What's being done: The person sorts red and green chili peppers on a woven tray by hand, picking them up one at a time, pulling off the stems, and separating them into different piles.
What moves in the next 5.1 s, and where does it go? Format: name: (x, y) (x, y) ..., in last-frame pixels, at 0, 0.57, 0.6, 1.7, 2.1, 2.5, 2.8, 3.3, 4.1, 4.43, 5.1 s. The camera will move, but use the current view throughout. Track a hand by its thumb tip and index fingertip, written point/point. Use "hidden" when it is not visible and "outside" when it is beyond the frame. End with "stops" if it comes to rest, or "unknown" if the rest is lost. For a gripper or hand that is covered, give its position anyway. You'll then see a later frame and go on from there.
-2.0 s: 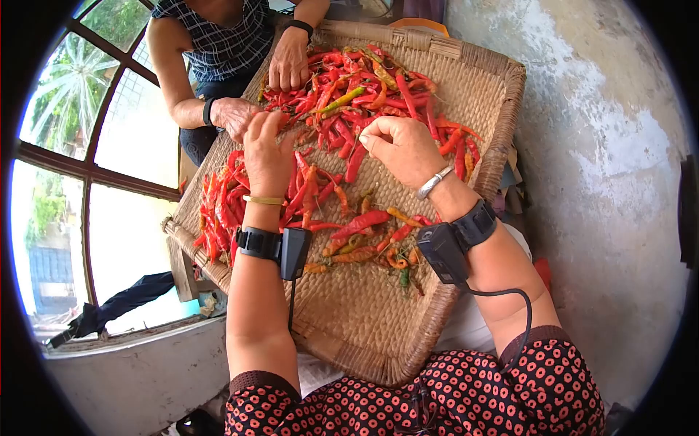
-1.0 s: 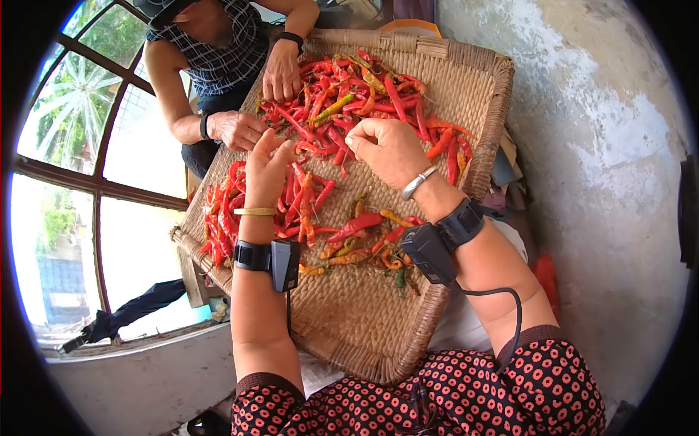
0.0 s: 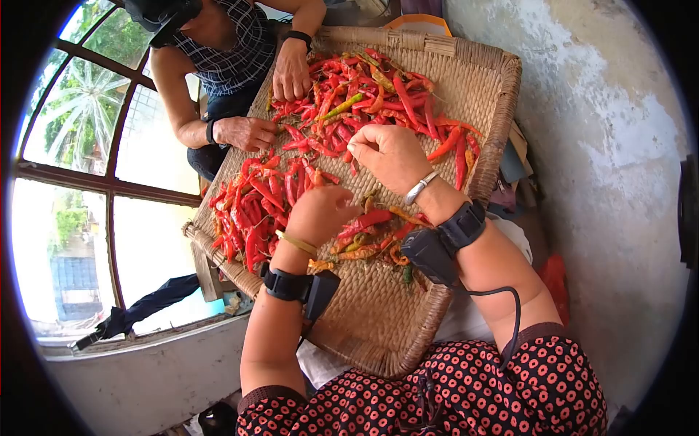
plump red chili pepper: (366, 221) (317, 152) (318, 152) hidden hidden hidden hidden hidden hidden hidden hidden
long red chili pepper: hidden hidden hidden (339, 185) (335, 183) (327, 184) (322, 192) (318, 192) hidden hidden hidden
orange-red chili pepper: hidden hidden hidden hidden hidden hidden hidden hidden (344, 190) (341, 169) (346, 186)
left hand: (355, 211)/(346, 197) (318, 179)/(312, 173) (325, 185)/(319, 176) (345, 195)/(344, 185) (341, 188)/(341, 180) (341, 183)/(349, 178) (339, 198)/(344, 204) (304, 170)/(300, 152) (333, 184)/(335, 173) (331, 188)/(336, 176) (341, 196)/(342, 182)
right hand: (353, 146)/(357, 149) (352, 148)/(356, 150) (353, 147)/(357, 149) (354, 200)/(349, 180) (351, 199)/(357, 189) (345, 194)/(358, 186) (345, 187)/(357, 181) (350, 187)/(355, 176) (356, 193)/(361, 180) (356, 181)/(357, 159) (365, 188)/(365, 179)

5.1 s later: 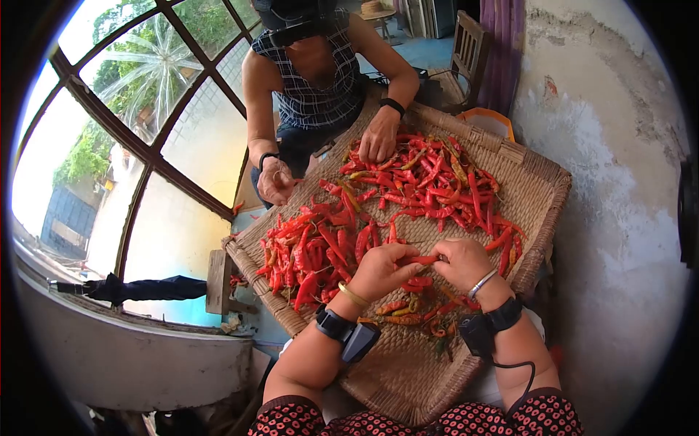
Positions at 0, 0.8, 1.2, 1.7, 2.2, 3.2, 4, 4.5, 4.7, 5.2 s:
orange-red chili pepper: (422, 259) (385, 209) hidden hidden hidden hidden hidden hidden hidden hidden
tapered red chili pepper: hidden hidden hidden hidden hidden (417, 276) (417, 276) (419, 278) (420, 282) (383, 221)
left hand: (418, 267)/(419, 255) (372, 216)/(378, 210) (400, 251)/(395, 218) (399, 251)/(400, 241) (391, 241)/(387, 228) (408, 266)/(407, 261) (409, 274)/(408, 268) (416, 286)/(416, 272) (418, 291)/(418, 282) (380, 223)/(378, 215)
right hand: (436, 265)/(437, 257) (442, 236)/(445, 217) (437, 241)/(439, 228) (432, 248)/(433, 240) (431, 248)/(433, 242) stops

